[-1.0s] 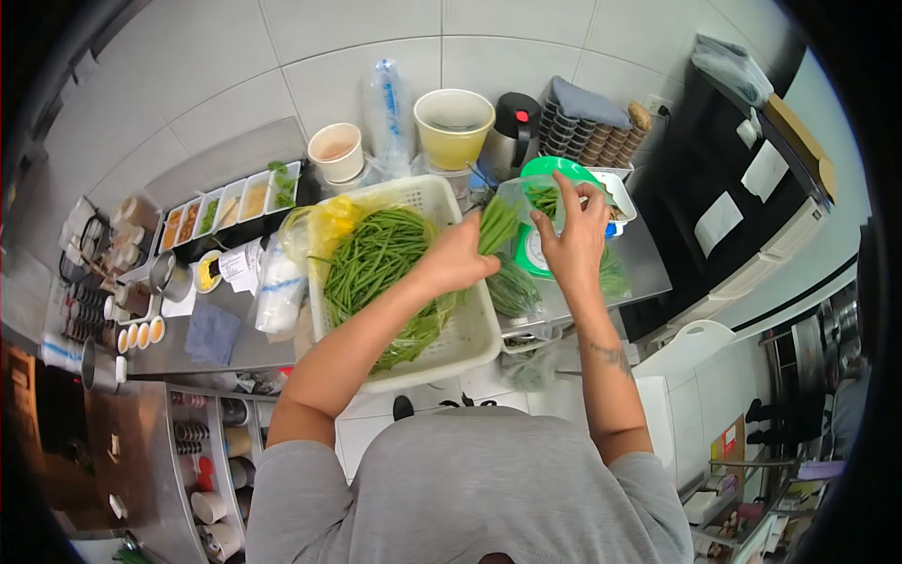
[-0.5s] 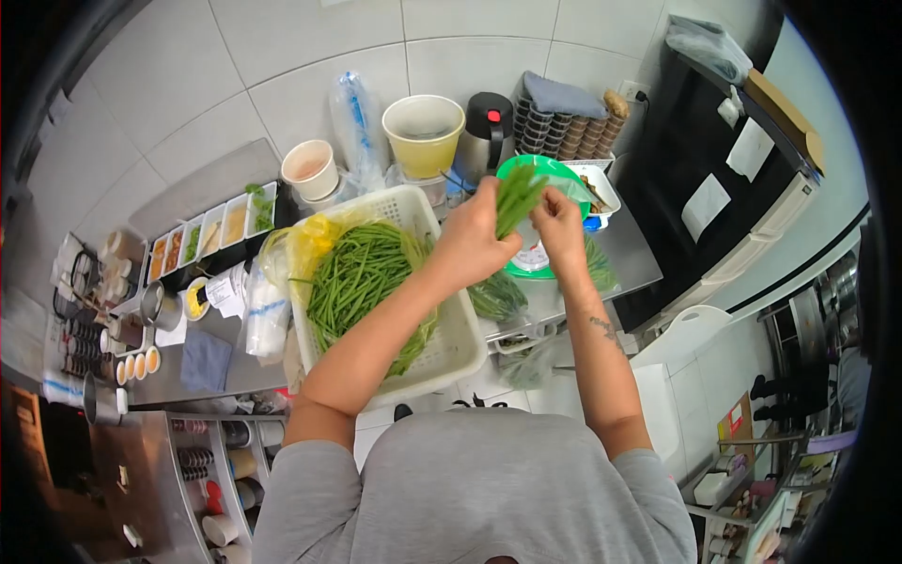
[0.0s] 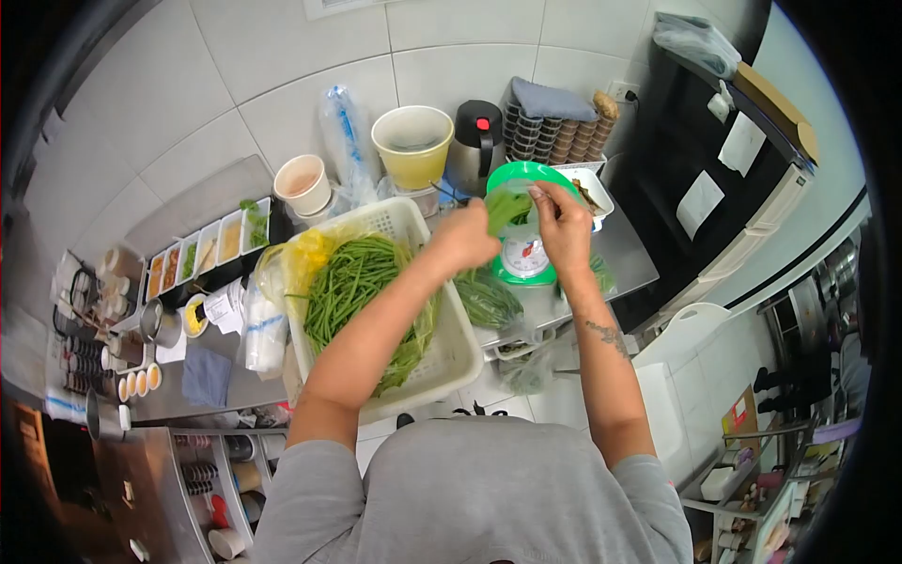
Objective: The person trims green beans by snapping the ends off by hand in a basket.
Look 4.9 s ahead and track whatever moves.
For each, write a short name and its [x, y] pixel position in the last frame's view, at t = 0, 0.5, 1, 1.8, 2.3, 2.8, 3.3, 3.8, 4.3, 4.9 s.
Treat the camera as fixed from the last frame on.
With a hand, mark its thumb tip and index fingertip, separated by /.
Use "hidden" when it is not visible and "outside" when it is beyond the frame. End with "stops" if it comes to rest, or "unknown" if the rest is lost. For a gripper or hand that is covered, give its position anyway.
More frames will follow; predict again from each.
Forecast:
bunch of green beans: [505, 213] [501, 248] [526, 232] [561, 208] hidden hidden hidden hidden hidden hidden
clear plastic bag of green beans: [521, 209] [532, 195] [536, 192] [541, 207] [544, 209] [533, 210] stops
small handful of green beans: hidden hidden hidden hidden hidden hidden hidden [356, 257] [360, 238] [353, 280]
left hand: [488, 243]/[476, 217] [519, 221]/[527, 224] [535, 227]/[532, 220] [548, 225]/[565, 200] [513, 232]/[516, 224] [415, 323]/[405, 305] [362, 304]/[363, 286] [359, 294]/[359, 289] [330, 251]/[334, 245] [345, 275]/[343, 276]
right hand: [536, 194]/[538, 187] [525, 217]/[514, 197] [539, 215]/[533, 201] [583, 197]/[589, 179] [590, 176]/[587, 169] [438, 318]/[429, 298] [434, 296]/[424, 274] [354, 273]/[351, 261] [364, 235]/[357, 242] [353, 287]/[352, 297]

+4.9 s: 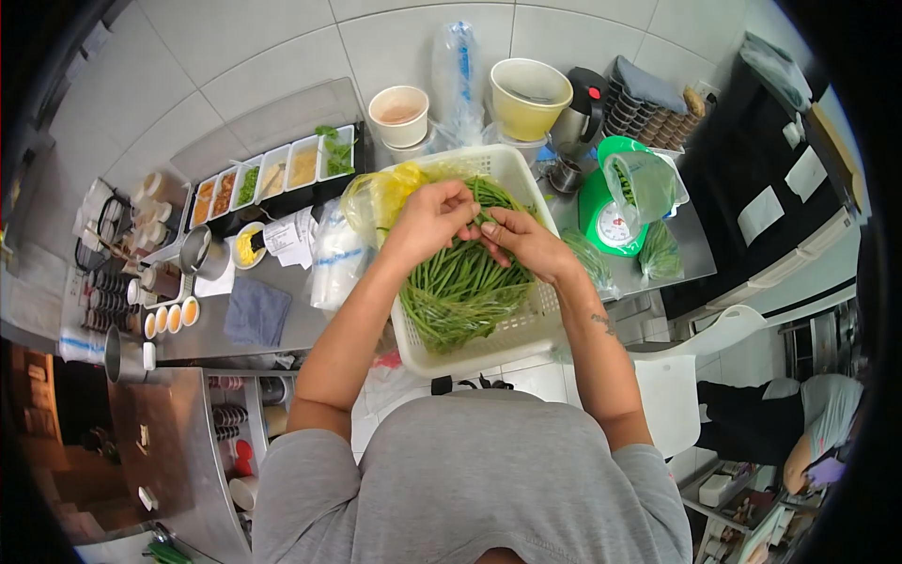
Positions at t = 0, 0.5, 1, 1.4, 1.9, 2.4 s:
small handful of green beans: [482, 219] [479, 237] [495, 236] [491, 247] [493, 236] [499, 228]
left hand: [475, 211]/[472, 213] [466, 226]/[469, 219] [450, 216]/[455, 209] [463, 203]/[465, 210] [433, 191]/[428, 183] [474, 263]/[473, 269]
right hand: [481, 226]/[474, 237] [474, 235]/[475, 250] [481, 246]/[484, 251] [485, 246]/[473, 261] [483, 222]/[468, 233] [510, 200]/[491, 199]

